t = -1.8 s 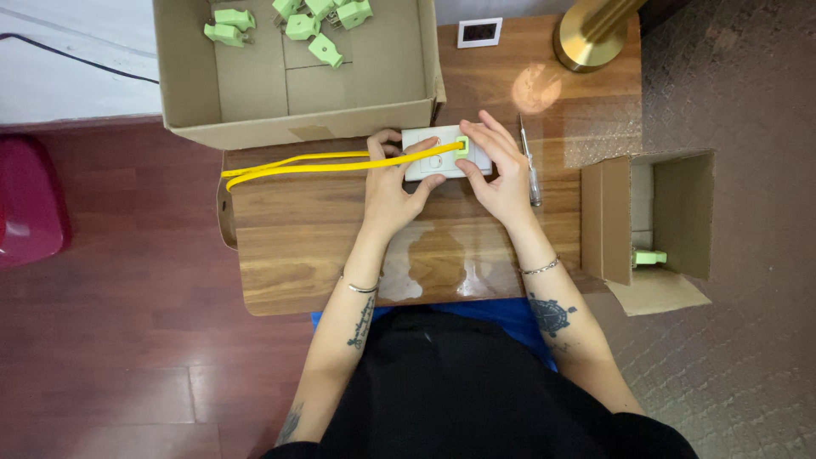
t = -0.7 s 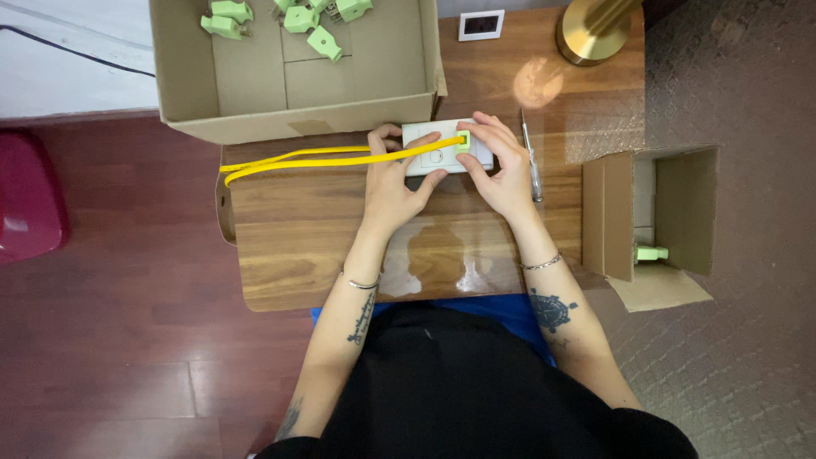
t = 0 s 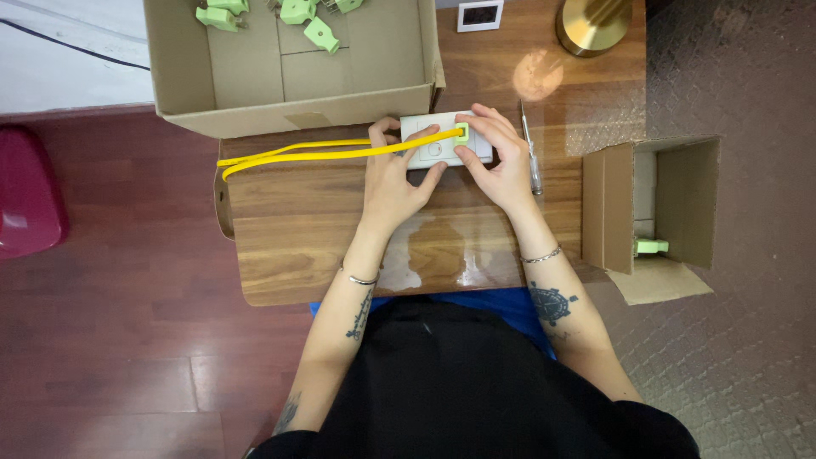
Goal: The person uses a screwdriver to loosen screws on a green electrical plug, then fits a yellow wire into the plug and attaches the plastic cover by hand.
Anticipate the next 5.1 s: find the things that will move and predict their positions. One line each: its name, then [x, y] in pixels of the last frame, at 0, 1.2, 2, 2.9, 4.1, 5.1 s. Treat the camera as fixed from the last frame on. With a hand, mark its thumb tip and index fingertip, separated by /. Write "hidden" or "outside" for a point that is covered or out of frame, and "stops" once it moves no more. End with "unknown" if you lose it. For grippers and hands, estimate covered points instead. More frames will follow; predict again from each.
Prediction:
left hand: [445, 166]/[437, 127] [443, 168]/[436, 128] [444, 165]/[438, 126] [445, 164]/[442, 127] [436, 145]/[413, 128] [453, 159]/[419, 120]

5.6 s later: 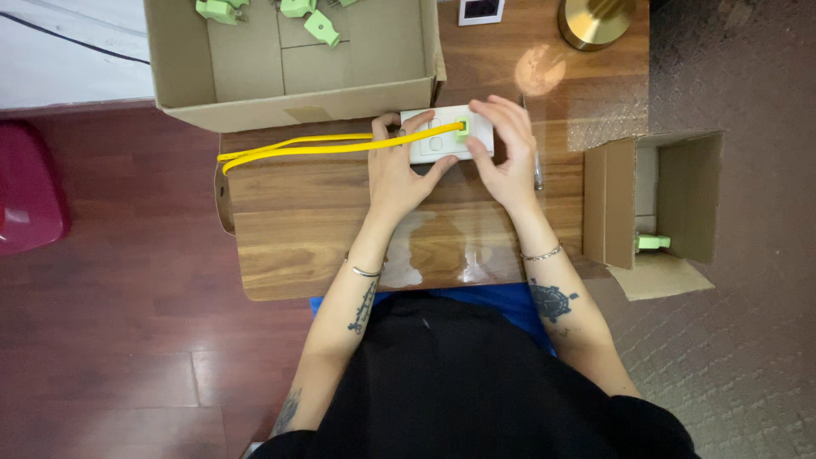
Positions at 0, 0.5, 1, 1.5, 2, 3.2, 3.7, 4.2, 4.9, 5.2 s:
green electrical plug: [463, 129] [463, 129] [463, 129] [463, 129] [461, 126] [470, 135] [464, 177] [451, 195] [457, 189] [456, 189]
yellow wire: [331, 149] [331, 149] [331, 149] [331, 149] [331, 149] [334, 152] [332, 176] [322, 184] stops
left hand: [458, 160]/[433, 112] [455, 158]/[433, 114] [458, 159]/[433, 114] [458, 158]/[433, 113] [456, 159]/[432, 113] [457, 159]/[428, 111] [447, 226]/[437, 216] [448, 203]/[447, 189] stops
right hand: [466, 138]/[473, 106] [580, 418]/[580, 416] [618, 406]/[671, 422] [533, 253]/[561, 236] [456, 142]/[462, 105] [461, 147]/[465, 124] [461, 188]/[465, 164] [464, 202]/[460, 187] [523, 160]/[545, 157] [532, 168]/[550, 170]

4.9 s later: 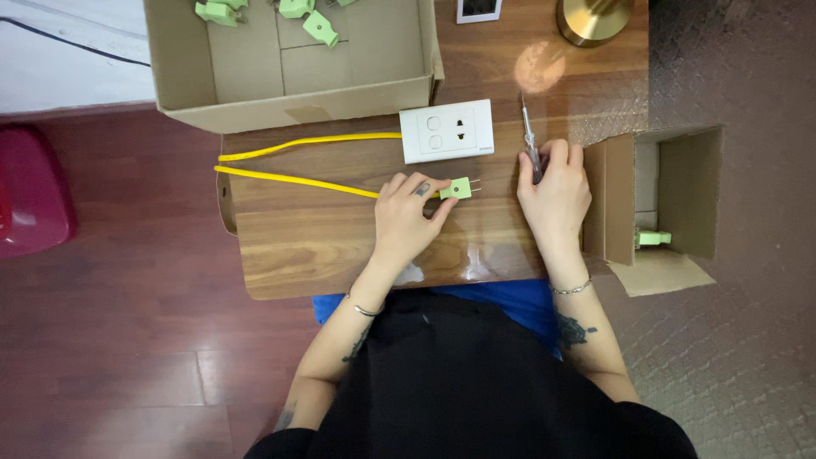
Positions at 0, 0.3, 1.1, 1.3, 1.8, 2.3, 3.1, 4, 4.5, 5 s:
clear-handled screwdriver: [529, 138] [535, 146] [486, 175] [481, 169] [475, 167] [476, 167] [473, 169] [471, 174] [468, 176] [465, 182]
right hand: [523, 158]/[545, 155] [532, 166]/[550, 168] [473, 177]/[482, 166] [469, 171]/[478, 163] [463, 168]/[473, 162] [464, 169]/[474, 162] [461, 171]/[473, 164] [480, 177]/[460, 170] [458, 181]/[467, 171] [461, 193]/[454, 158]

